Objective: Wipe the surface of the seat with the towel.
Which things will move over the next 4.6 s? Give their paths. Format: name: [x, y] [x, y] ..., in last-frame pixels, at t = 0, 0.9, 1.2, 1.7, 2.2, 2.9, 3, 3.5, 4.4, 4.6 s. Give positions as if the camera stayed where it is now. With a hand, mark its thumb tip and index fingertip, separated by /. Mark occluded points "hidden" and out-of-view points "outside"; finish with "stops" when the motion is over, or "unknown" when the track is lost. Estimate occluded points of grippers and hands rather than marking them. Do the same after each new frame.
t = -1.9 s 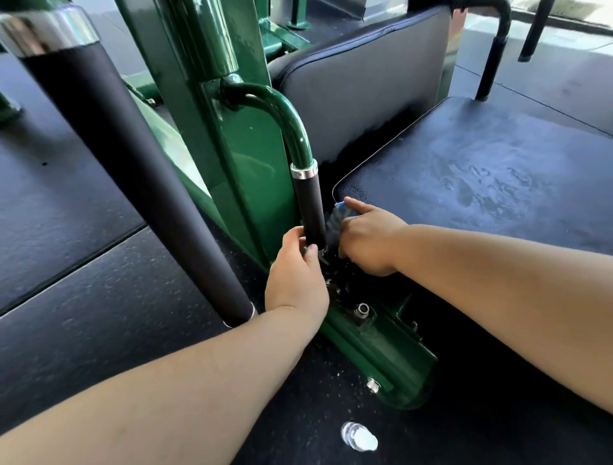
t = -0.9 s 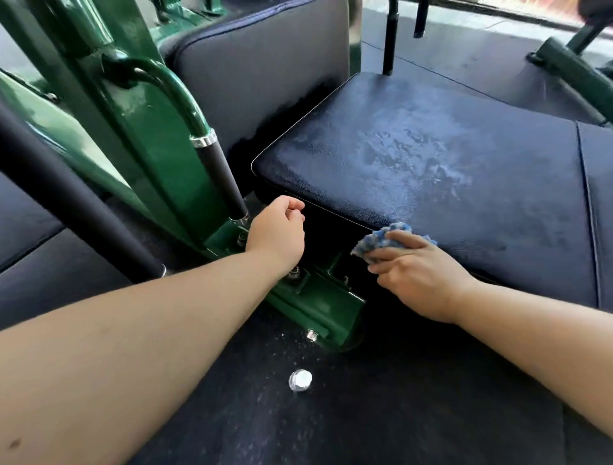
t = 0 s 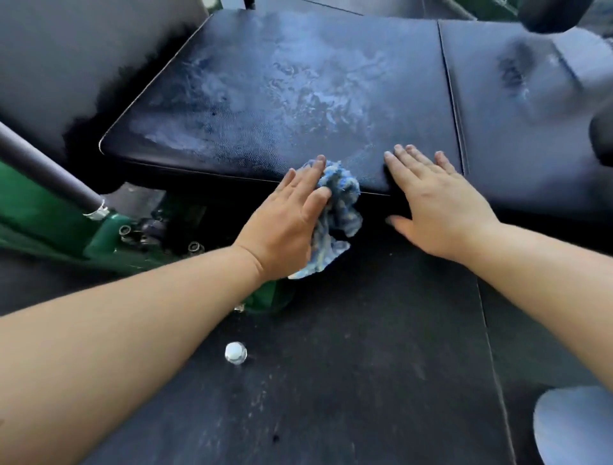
blue and white striped towel: [330, 216] [326, 204] [321, 203] [282, 193] [317, 190] [394, 217] [392, 225] [418, 208] [398, 203] [411, 202]
left hand: [308, 228]/[323, 192] [303, 204]/[335, 159] [329, 196]/[356, 163] [293, 203]/[313, 148] [308, 175]/[319, 128] [331, 201]/[315, 202] [369, 172]/[342, 184] [414, 205]/[439, 188] [390, 220]/[399, 224] [410, 213]/[412, 219]
right hand: [383, 220]/[386, 145] [375, 217]/[386, 136] [375, 214]/[384, 136] [373, 217]/[396, 120] [369, 219]/[395, 115] [416, 164]/[433, 128] [413, 199]/[419, 132] [531, 197]/[515, 177] [509, 206]/[512, 166] [513, 204]/[513, 167]

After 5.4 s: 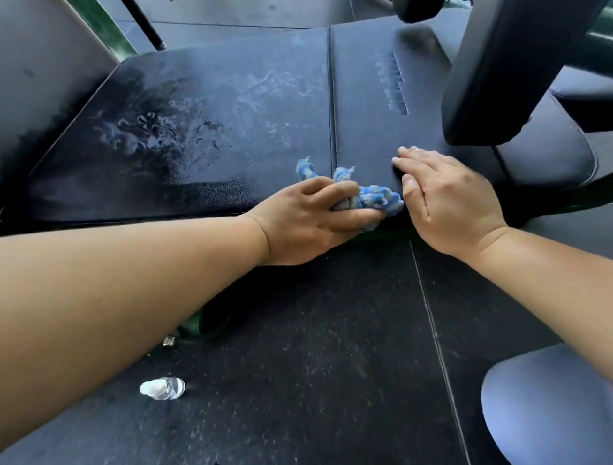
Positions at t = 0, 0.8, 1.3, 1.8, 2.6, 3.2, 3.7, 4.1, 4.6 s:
blue and white striped towel: [354, 197] [299, 205] [296, 212] [429, 209] [459, 211] [466, 211] [512, 194] [565, 160] [576, 173]
left hand: [340, 220]/[358, 222] [281, 223]/[302, 231] [282, 237]/[306, 237] [363, 219]/[392, 190] [341, 181]/[372, 163] [408, 171]/[423, 169] [444, 192]/[447, 192] [461, 190]/[467, 186] [557, 159]/[594, 108]
right hand: [409, 172]/[401, 153] [425, 162]/[404, 151] [452, 176]/[423, 188] [424, 210]/[416, 195] [453, 214]/[466, 203] [457, 219]/[470, 208] [507, 205]/[526, 199] [567, 170]/[602, 154] [603, 161]/[597, 151]

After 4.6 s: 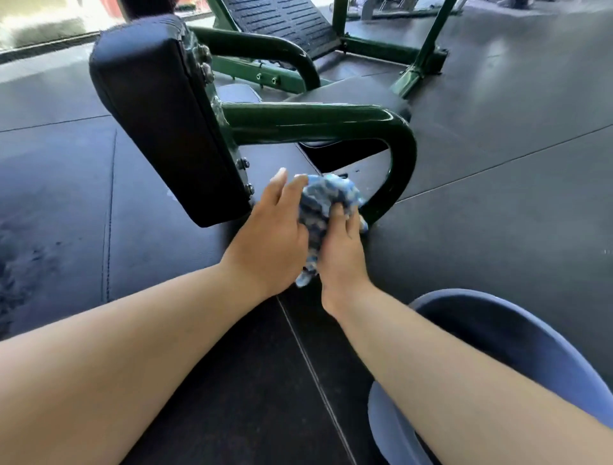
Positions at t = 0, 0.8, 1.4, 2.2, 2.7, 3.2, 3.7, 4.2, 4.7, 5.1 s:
blue and white striped towel: [326, 211] [318, 189] [320, 186] [322, 202] [302, 240] [165, 313] [66, 368] [1, 393] outside [9, 350]
left hand: [291, 213]/[300, 165] [293, 192]/[292, 173] [288, 178]/[294, 170] [295, 215]/[300, 201] [187, 278]/[207, 251] [41, 344]/[70, 310] outside outside [3, 398]/[8, 349] [33, 402]/[12, 341]
right hand: [331, 200]/[336, 188] [314, 175]/[309, 185] [314, 164]/[306, 175] [342, 177]/[322, 182] [292, 244]/[295, 238] [163, 339]/[132, 331] [66, 404]/[70, 406] [105, 403]/[117, 398] [92, 283]/[90, 271] [52, 270]/[46, 267]

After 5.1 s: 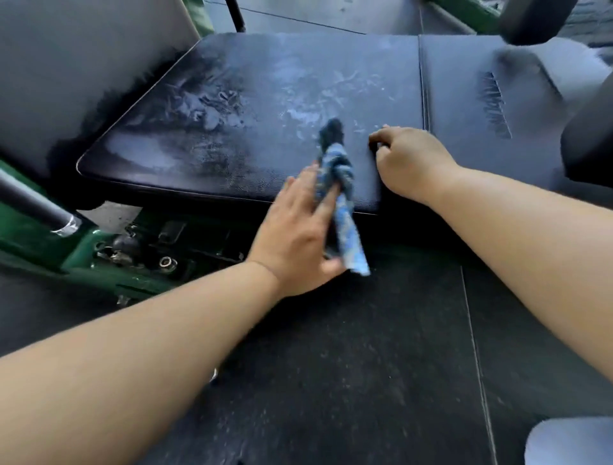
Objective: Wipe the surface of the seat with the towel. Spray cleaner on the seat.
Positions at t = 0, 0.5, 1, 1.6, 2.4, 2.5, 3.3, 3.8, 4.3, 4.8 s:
blue and white striped towel: [337, 194] [233, 188] [239, 186] [171, 270] [209, 229] [207, 200] [283, 50] [274, 43] [264, 46] [264, 57]
small clear spray bottle: [213, 375] [213, 375] [213, 375] [213, 375] [208, 293] [241, 222] [393, 38] outside [337, 16] [320, 15]
left hand: [336, 242]/[336, 188] [193, 201]/[214, 171] [200, 203]/[218, 175] [142, 299]/[161, 271] [187, 234]/[194, 209] [192, 209]/[200, 183] [269, 18]/[282, 4] [262, 15]/[278, 4] [246, 14]/[262, 14] [257, 25]/[261, 36]
right hand: [385, 148]/[367, 143] [340, 150]/[325, 127] [341, 153]/[325, 133] [195, 329]/[205, 304] [199, 295]/[213, 290] [234, 233]/[246, 230] [390, 8]/[381, 11] outside outside outside

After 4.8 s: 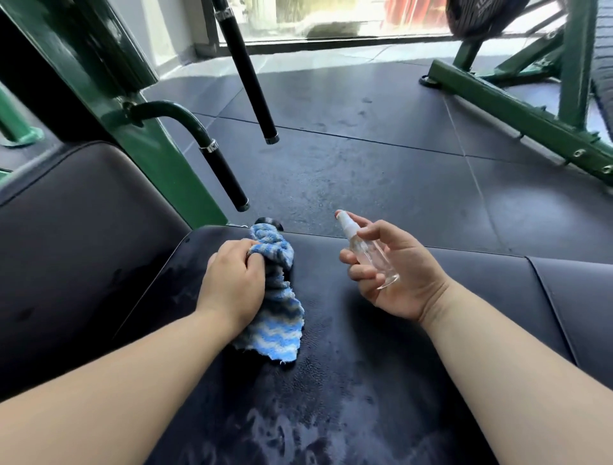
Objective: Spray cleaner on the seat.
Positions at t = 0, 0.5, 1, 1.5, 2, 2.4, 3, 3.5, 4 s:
blue and white striped towel: [272, 295] [228, 277] [188, 281] [212, 267] [201, 238] [211, 233] [304, 234] [378, 251] [399, 262]
small clear spray bottle: [368, 251] [302, 213] [251, 200] [268, 203] [313, 207] [290, 208] [421, 220] [518, 231] hidden
left hand: [262, 252]/[268, 254] [193, 247]/[198, 224] [145, 259]/[151, 240] [204, 260]/[203, 230] [199, 232]/[212, 222] [197, 225]/[213, 209] [305, 202]/[320, 200] [384, 210]/[391, 206] [403, 221]/[414, 214]
right hand: [350, 235]/[333, 212] [299, 225]/[281, 196] [250, 209]/[235, 184] [263, 213]/[251, 182] [309, 215]/[297, 184] [286, 217]/[273, 192] [423, 232]/[402, 212] [516, 243]/[488, 216] outside/[604, 221]

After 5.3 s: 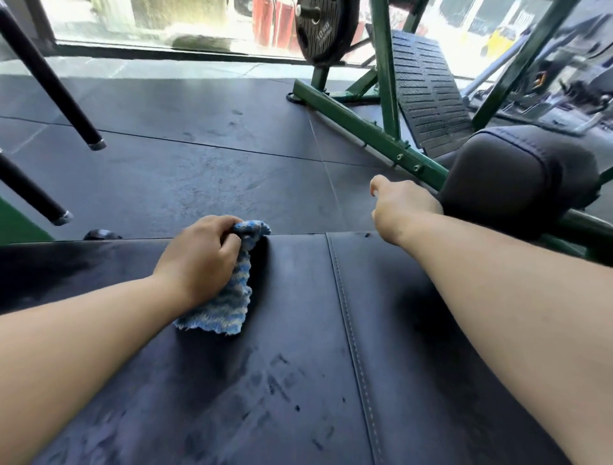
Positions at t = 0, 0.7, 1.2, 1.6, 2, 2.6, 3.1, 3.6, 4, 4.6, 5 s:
blue and white striped towel: [230, 280] [138, 292] [80, 338] [119, 369] [199, 425] hidden hidden hidden hidden [51, 449] [250, 258]
small clear spray bottle: hidden [258, 202] [202, 255] [207, 368] outside hidden hidden hidden hidden hidden hidden
left hand: [230, 230]/[247, 223] [113, 243]/[139, 231] [50, 299]/[83, 288] [95, 365]/[129, 335] [178, 435]/[207, 390] unknown
right hand: [390, 204]/[376, 191] [260, 210]/[248, 191] [193, 268]/[196, 260] [177, 371]/[187, 348] outside unknown

